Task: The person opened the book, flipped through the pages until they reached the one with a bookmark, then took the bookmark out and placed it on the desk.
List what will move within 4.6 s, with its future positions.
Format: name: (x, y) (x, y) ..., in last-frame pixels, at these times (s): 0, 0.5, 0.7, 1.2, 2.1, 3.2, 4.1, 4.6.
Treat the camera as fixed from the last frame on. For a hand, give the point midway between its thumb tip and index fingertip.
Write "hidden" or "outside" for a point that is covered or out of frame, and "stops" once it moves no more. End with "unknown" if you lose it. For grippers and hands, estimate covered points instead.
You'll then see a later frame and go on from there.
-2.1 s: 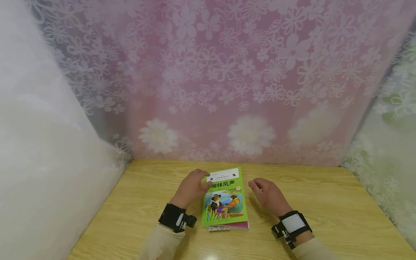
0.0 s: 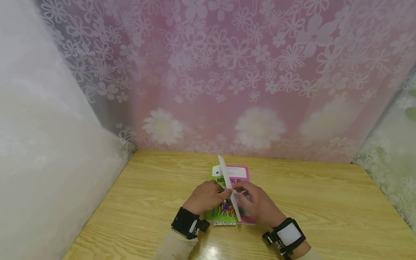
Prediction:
green illustrated paperback book: (229, 195) (231, 195) (230, 195) (218, 193) (213, 193) stops
left hand: (230, 194) (230, 189) (225, 182) (193, 182) (208, 189) (212, 190) (245, 205) (246, 204)
right hand: (236, 191) (240, 203) (240, 203) (240, 203) (239, 204) (239, 204) (246, 189) (248, 186)

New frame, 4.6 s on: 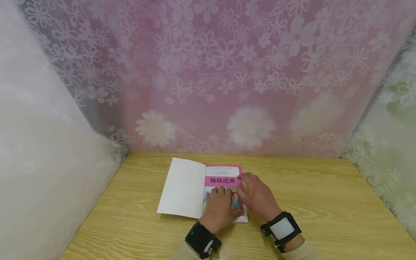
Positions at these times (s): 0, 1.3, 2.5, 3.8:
left hand: (238, 201) (198, 198) (207, 188) (231, 193)
right hand: (240, 184) (232, 202) (232, 201) (238, 182)

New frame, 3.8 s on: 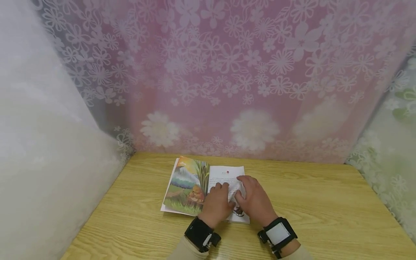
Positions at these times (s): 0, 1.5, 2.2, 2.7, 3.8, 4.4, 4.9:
left hand: (233, 195) (206, 196) (207, 194) (206, 195) (236, 201) (233, 190) (204, 178)
right hand: (240, 184) (231, 202) unknown

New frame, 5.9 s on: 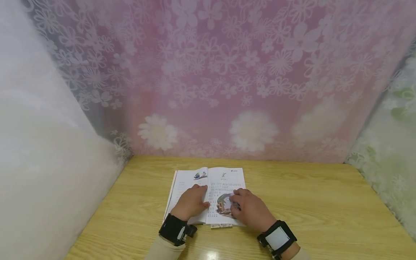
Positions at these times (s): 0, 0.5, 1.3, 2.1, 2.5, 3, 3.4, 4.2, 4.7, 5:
left hand: (211, 195) (210, 195) (210, 196) (229, 198) (243, 203) (232, 188) (209, 172) (208, 197) stops
right hand: (233, 202) (232, 202) (232, 203) (237, 191) (236, 189) (238, 186) (235, 197) (233, 205) stops

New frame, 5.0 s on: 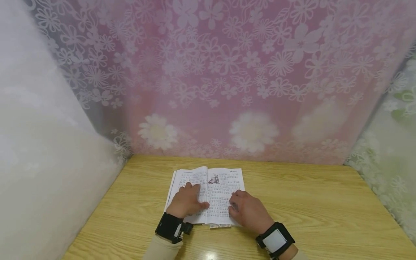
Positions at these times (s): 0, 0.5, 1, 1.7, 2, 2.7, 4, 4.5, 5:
left hand: (207, 195) (207, 195) (227, 200) (236, 201) (227, 184) (213, 184) (203, 201) (208, 193) (208, 193)
right hand: (232, 206) (232, 206) (235, 205) (239, 191) (239, 185) (234, 206) stops

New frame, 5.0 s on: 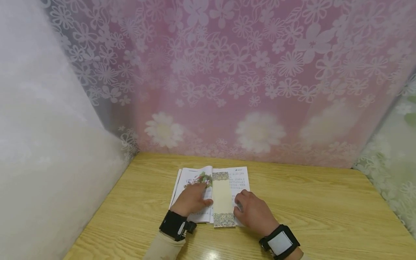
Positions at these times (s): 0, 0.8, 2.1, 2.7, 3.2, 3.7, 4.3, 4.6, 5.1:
cream bookmark with patterned ends: (222, 199) (222, 199) (221, 197) (221, 199) (225, 223) (254, 203) (290, 178) (276, 192) (273, 197)
right hand: (238, 207) (238, 206) (225, 212) (218, 221) outside unknown

